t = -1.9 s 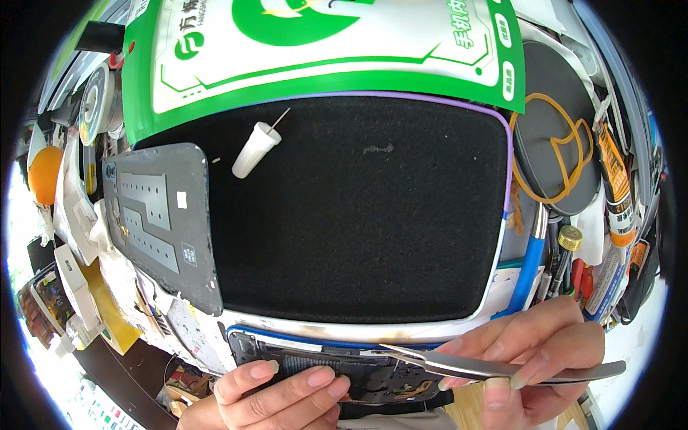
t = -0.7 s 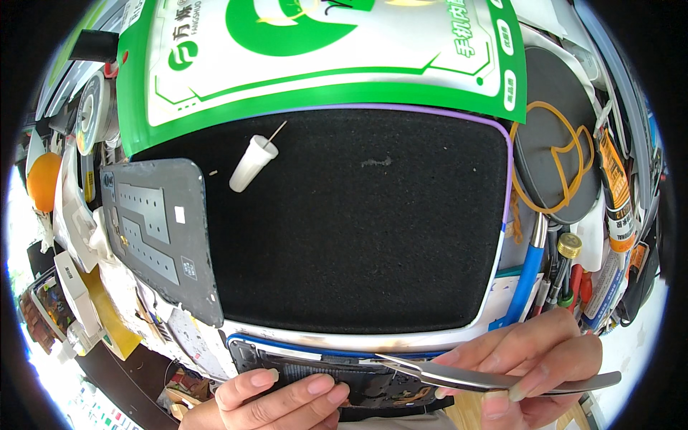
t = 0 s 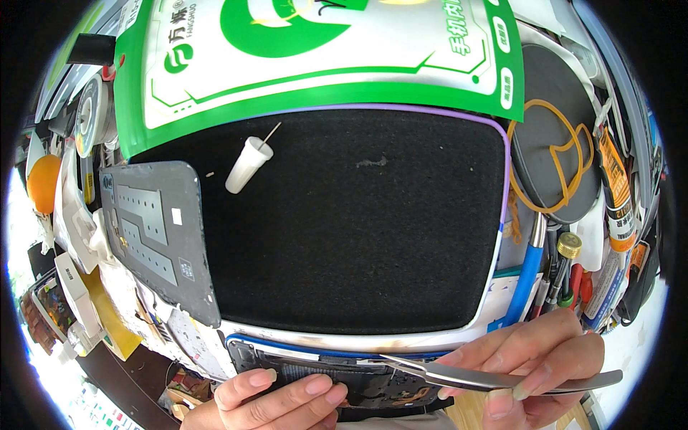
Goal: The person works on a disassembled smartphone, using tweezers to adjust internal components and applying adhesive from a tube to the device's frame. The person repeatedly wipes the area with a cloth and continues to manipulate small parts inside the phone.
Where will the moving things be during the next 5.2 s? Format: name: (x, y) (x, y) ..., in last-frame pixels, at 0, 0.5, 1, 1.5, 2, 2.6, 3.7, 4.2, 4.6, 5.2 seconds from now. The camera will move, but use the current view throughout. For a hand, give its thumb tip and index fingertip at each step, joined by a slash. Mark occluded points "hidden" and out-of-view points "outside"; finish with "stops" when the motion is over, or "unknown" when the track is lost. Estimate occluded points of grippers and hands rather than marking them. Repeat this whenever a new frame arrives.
metal tweezers: (500, 381) (546, 418) (271, 163) (263, 144) outside outside outside outside outside hidden
blue and white adhesive tube: hidden outside outside outside outside outside outside outside outside (633, 230)
white adhesive cap with pin: (248, 166) (248, 166) (254, 295) outside outside outside outside hidden hidden hidden
left hand: (329, 407)/(322, 421) (342, 406)/(327, 416) outside/(217, 419) outside outside outside outside outside outside (365, 416)/(345, 404)
right hand: (479, 394)/(529, 375) outside/(585, 394) (313, 199)/(283, 160) (314, 170)/(305, 136) outside outside outside outside outside (642, 271)/(632, 274)

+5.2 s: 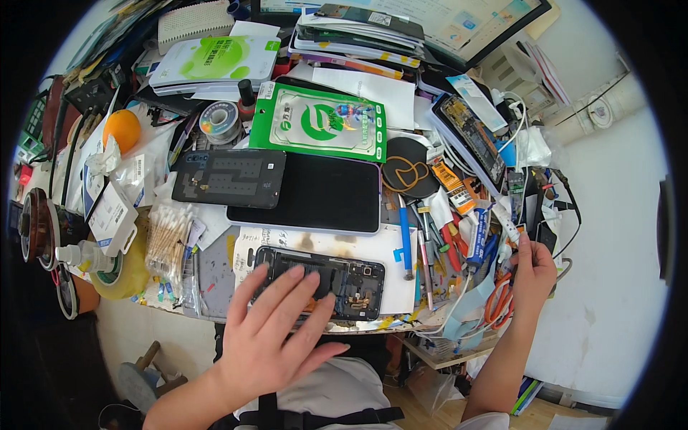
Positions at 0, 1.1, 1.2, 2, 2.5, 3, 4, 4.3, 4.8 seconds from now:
metal tweezers: hidden (406, 261) (405, 260) (403, 259) (411, 274) (405, 258) (411, 267) (409, 262) (408, 260)
left hand: (333, 346)/(323, 303) (348, 328)/(334, 281) (347, 330)/(334, 282) (343, 331)/(332, 286) (325, 356)/(319, 302) (351, 316)/(334, 264) (330, 326)/(331, 263) stops
right hand: (522, 240)/(518, 249) (396, 277)/(396, 247) (392, 276)/(395, 248) (385, 275)/(392, 251) (390, 284)/(390, 262) (386, 272)/(388, 246) (381, 279)/(384, 252) (382, 276)/(386, 246) (377, 272)/(378, 241)

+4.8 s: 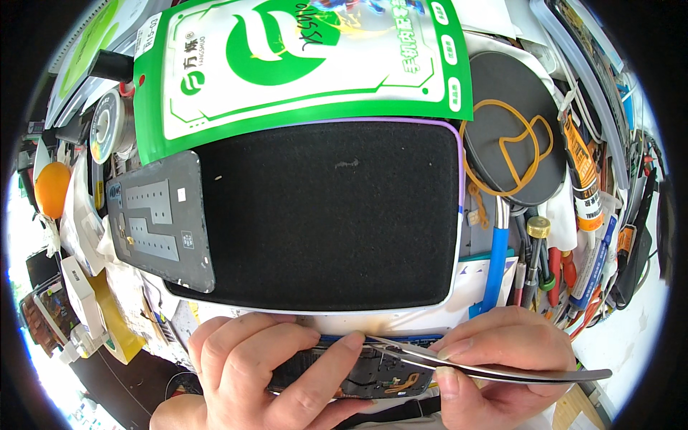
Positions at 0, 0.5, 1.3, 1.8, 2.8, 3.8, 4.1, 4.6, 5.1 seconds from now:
metal tweezers: (487, 372) (485, 369) (480, 347) (483, 380) (490, 375) stops
left hand: (359, 405)/(352, 340) (362, 412)/(349, 360) (343, 413)/(325, 402) (346, 401)/(332, 380) stops
right hand: (430, 365)/(440, 331) (439, 369)/(456, 347) (435, 358)/(454, 337) (434, 379)/(449, 357) (445, 379)/(455, 349) (447, 378)/(459, 347) (446, 379)/(456, 347) (444, 373)/(459, 343) (444, 372)/(461, 342)

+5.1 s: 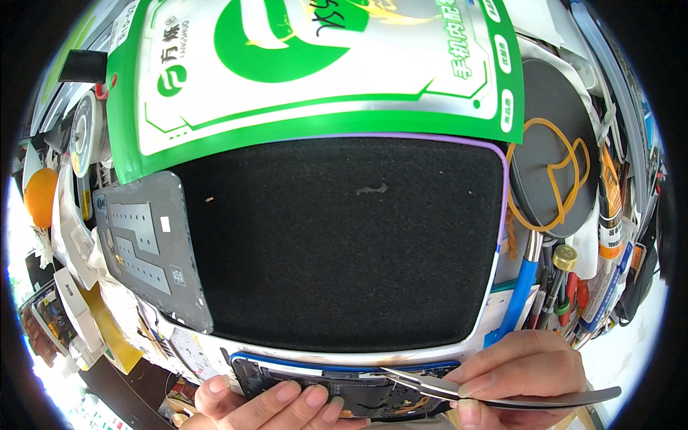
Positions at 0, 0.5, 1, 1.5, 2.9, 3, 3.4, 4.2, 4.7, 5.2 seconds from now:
metal tweezers: (500, 401) (497, 402) (497, 403) (496, 403) outside outside outside (568, 366) (547, 310) (547, 310)
pink-handled craft knife: hidden hidden hidden hidden (524, 343) (524, 343) (524, 343) (524, 343) (518, 313) (519, 361)
right hand: (455, 397)/(475, 371) (454, 400)/(473, 375) (452, 409)/(476, 382) (448, 410)/(475, 384) outside outside outside (548, 375)/(575, 365) (514, 356)/(530, 350) (506, 401)/(518, 398)

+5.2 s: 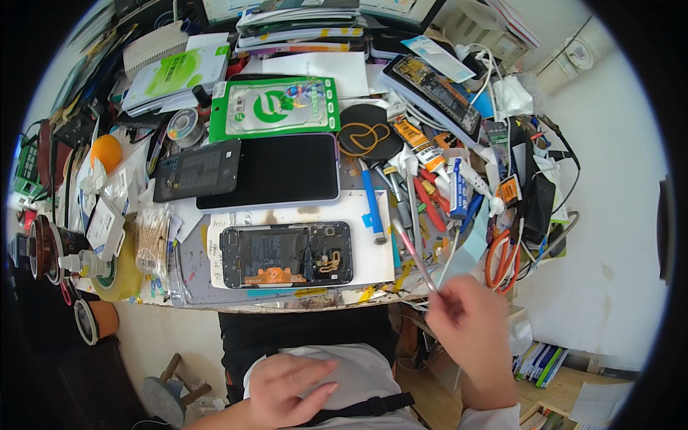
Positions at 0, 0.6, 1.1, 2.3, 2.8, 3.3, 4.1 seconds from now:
pink-handled craft knife: (415, 256) (322, 384) (344, 391) (376, 330) (374, 320) (375, 320) (373, 315)
left hand: (327, 383)/(330, 360) (278, 363)/(307, 366) (253, 357)/(283, 362) (341, 318)/(305, 264) (336, 312)/(312, 262) unknown
right hand: (431, 302)/(440, 295) (334, 410)/(320, 394) (335, 399)/(325, 377) (359, 321)/(358, 292) (361, 317)/(360, 289) (362, 310)/(361, 282) (363, 305)/(361, 281)

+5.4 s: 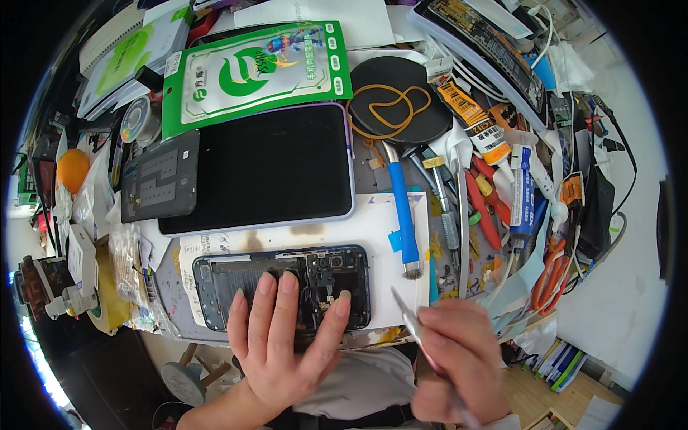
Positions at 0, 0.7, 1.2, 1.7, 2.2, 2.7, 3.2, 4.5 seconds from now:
opened smartphone with blue frame: (282, 288) (283, 289) (281, 293) (280, 292) (276, 290) (273, 293) (271, 297) (268, 311)
pink-handled craft knife: (433, 360) (366, 318) (427, 279) (537, 296) (428, 241) (568, 176) (424, 357) (412, 350)
blue-handled brush: (403, 212) (403, 212) (403, 212) (403, 212) (406, 203) (517, 161) (517, 171) (517, 171)
left hand: (332, 338)/(343, 299) (315, 340)/(331, 320) (313, 336)/(334, 318) (313, 331)/(334, 316) (312, 341)/(330, 314) (293, 345)/(324, 331) (332, 352)/(339, 328) (338, 374)/(332, 337)
right hand: (419, 365)/(420, 334) (369, 315)/(389, 304) (418, 264)/(425, 256) (521, 287)/(509, 265) (426, 251)/(447, 248) (553, 174)/(552, 172) (416, 360)/(417, 338) (388, 350)/(381, 337)

